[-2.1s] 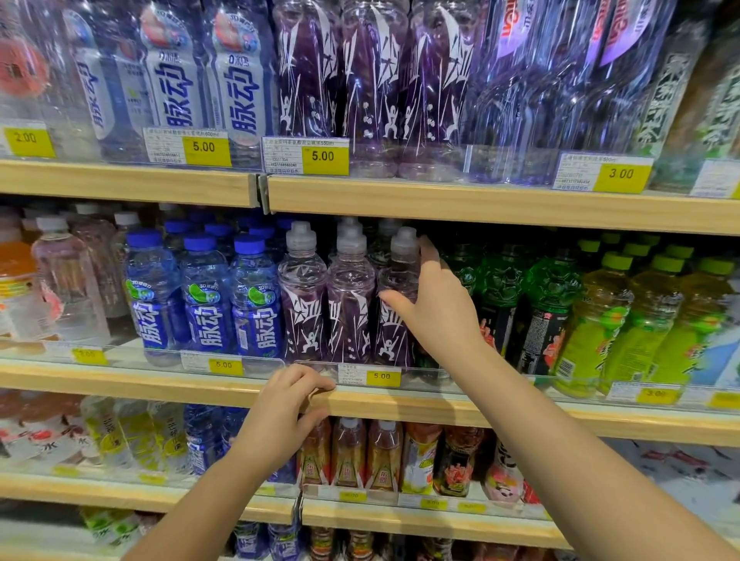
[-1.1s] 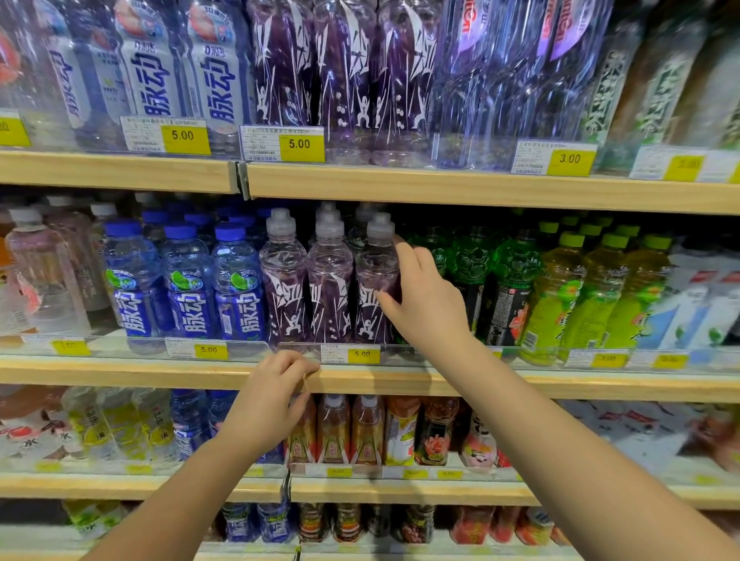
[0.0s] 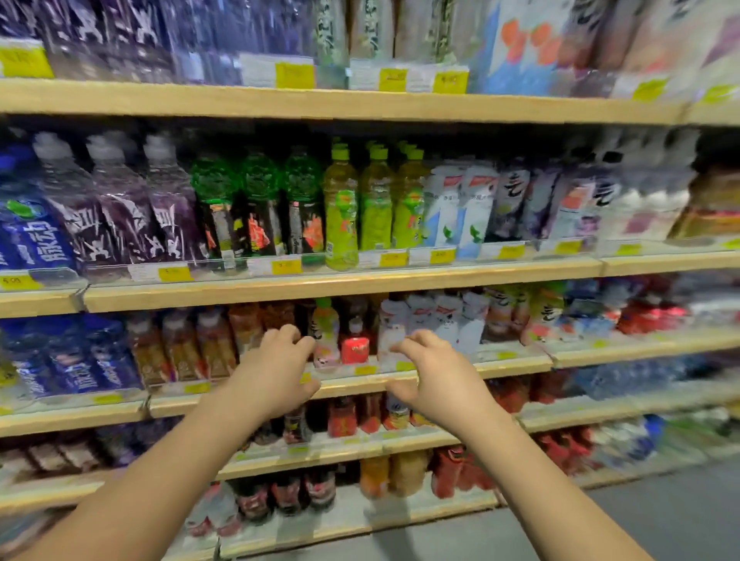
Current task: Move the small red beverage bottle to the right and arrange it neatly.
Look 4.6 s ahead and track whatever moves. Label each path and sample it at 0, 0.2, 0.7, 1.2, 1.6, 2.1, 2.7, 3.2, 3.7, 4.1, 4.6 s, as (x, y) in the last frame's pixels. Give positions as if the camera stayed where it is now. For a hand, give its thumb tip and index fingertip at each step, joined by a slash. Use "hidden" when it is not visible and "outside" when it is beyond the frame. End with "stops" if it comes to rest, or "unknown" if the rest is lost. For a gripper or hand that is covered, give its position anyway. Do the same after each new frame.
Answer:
small red bottle with white cap: (355, 344) (355, 344) (355, 344) (355, 344) (355, 344) (353, 344) (354, 346) (362, 343) (416, 352) (492, 354) (609, 357)
left hand: (324, 379)/(316, 342) (397, 390)/(382, 352) (407, 416)/(392, 378) (336, 405)/(328, 374) (327, 404)/(323, 377) (320, 408)/(323, 380) (318, 402)/(324, 373) (319, 406)/(324, 376) (353, 410)/(363, 381) (401, 404)/(412, 376) (479, 390)/(489, 367)
right hand: (385, 376)/(390, 341) (460, 383)/(457, 347) (461, 386)/(459, 351) (388, 366)/(390, 339) (362, 358)/(371, 328) (352, 336)/(364, 340) (345, 342)/(358, 337) (362, 341)/(363, 328) (418, 340)/(421, 332) (496, 341)/(499, 335) (613, 343)/(612, 334)

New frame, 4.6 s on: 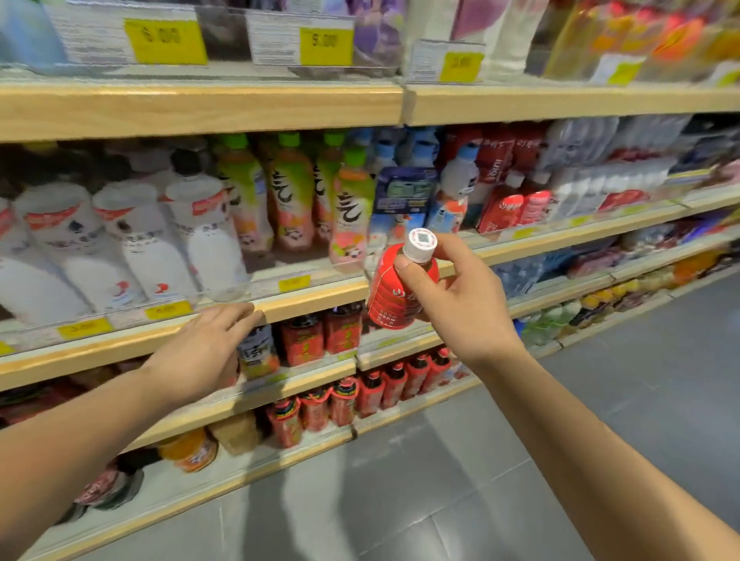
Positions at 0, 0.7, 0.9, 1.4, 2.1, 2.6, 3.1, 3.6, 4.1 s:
small red bottle with white cap: (402, 281) (502, 229) (512, 213) (516, 207) (495, 198) (482, 211) (482, 208) (500, 196) (500, 196)
left hand: (233, 350)/(257, 308) (374, 304)/(398, 274) (392, 307)/(407, 278) (434, 293)/(433, 267) (433, 282)/(433, 266) (436, 280)/(433, 266) (434, 286)/(435, 264) (429, 291)/(424, 263) (363, 310)/(347, 280)
right hand: (403, 255)/(408, 236) (512, 205)/(511, 197) (520, 194)/(522, 185) (521, 191)/(519, 183) (501, 177)/(505, 186) (480, 194)/(495, 202) (479, 196)/(494, 198) (489, 226)/(485, 191) (419, 243)/(404, 211)

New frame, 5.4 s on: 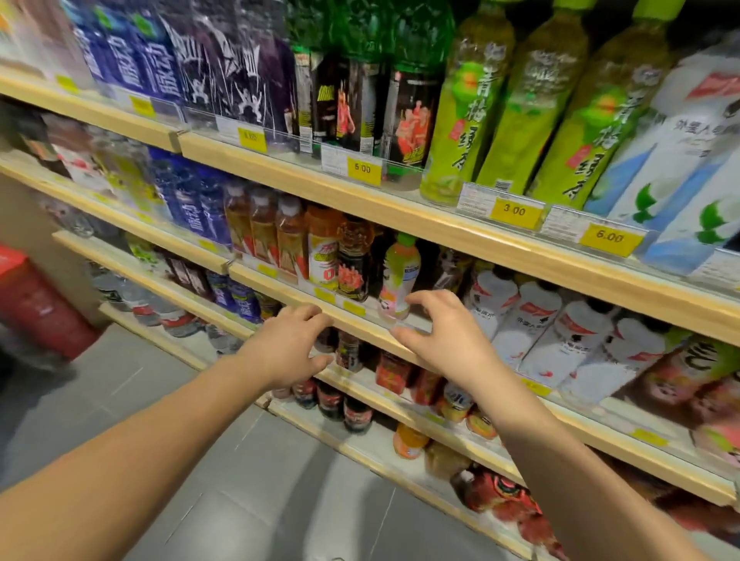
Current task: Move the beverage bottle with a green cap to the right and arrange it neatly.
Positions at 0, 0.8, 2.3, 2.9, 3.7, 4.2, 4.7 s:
green and pink bottle with green cap: (399, 275) (398, 270) (439, 296) (591, 390) (723, 426) outside (733, 396)
left hand: (335, 356)/(333, 315) (338, 331)/(361, 312) (373, 338)/(392, 331) (420, 381)/(450, 366) (544, 447)/(570, 415) (545, 441)/(555, 423) (576, 446)/(578, 428)
right hand: (392, 327)/(405, 297) (376, 266)/(408, 289) (411, 294)/(451, 274) (564, 380)/(619, 367) (707, 418)/outside (726, 405)/outside (721, 399)/outside

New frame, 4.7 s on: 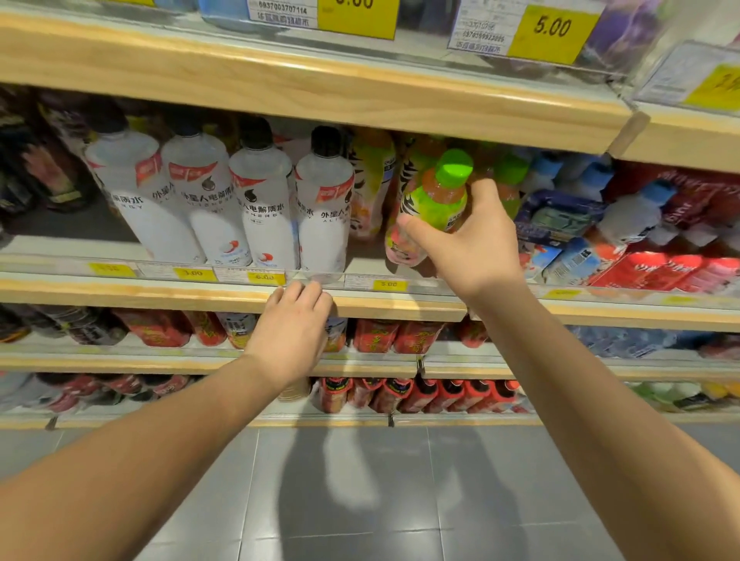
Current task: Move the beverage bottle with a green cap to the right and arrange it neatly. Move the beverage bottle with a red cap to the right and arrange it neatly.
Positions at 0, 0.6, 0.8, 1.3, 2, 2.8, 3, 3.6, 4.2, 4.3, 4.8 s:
green and pink bottle with green cap: (428, 211) (426, 219) (425, 217) (428, 213) (418, 227) stops
left hand: (320, 327)/(324, 306) (316, 328)/(318, 312) (319, 329)/(319, 311) (323, 330)/(322, 309) (318, 334)/(326, 305) (183, 414)/(179, 358) (102, 435)/(100, 377) outside (31, 432)/(44, 383) (61, 415)/(75, 373) (118, 394)/(133, 357)
right hand: (402, 215)/(443, 205) (401, 218)/(441, 218) (400, 215)/(440, 220) (409, 211)/(446, 235) (413, 240)/(448, 206) (240, 388)/(245, 333) (171, 413)/(184, 356) outside/(11, 411) (99, 391)/(127, 346) (120, 382)/(148, 339) (167, 351)/(189, 317)

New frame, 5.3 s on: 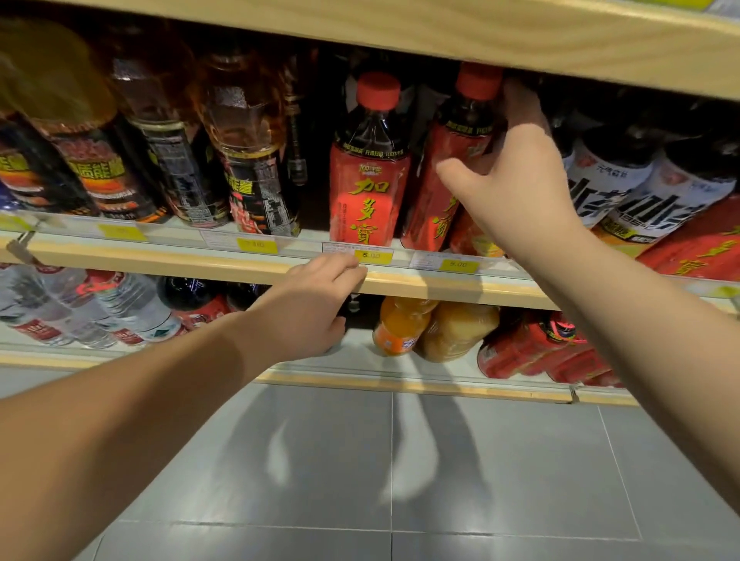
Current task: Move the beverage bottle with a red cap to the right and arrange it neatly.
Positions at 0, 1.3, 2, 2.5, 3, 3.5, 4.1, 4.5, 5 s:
red tea bottle with red cap: (451, 162) (574, 200) outside outside outside outside outside outside outside
left hand: (342, 314)/(363, 265) (371, 322)/(375, 290) (640, 362)/(637, 300) outside outside outside outside outside outside
right hand: (447, 153)/(486, 157) (574, 199)/(641, 134) outside outside outside outside outside outside outside

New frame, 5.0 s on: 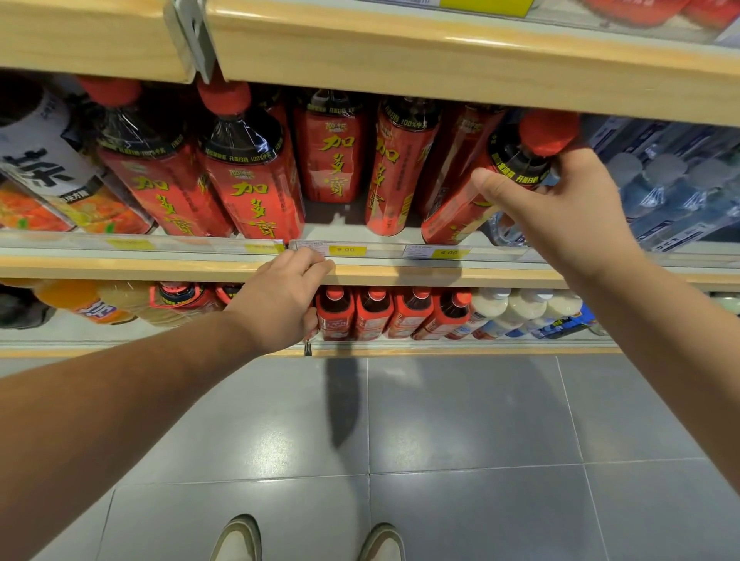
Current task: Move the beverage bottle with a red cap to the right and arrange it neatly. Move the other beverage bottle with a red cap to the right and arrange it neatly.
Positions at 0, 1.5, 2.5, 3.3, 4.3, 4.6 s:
red tea bottle with red cap: (495, 179) (465, 177) (457, 188) (457, 188) hidden hidden
left hand: (311, 311)/(328, 263) (315, 310)/(331, 260) (300, 318)/(310, 260) outside unknown
right hand: (481, 166)/(505, 158) (438, 152)/(471, 172) (426, 239)/(459, 206) (20, 361)/(15, 286) outside outside

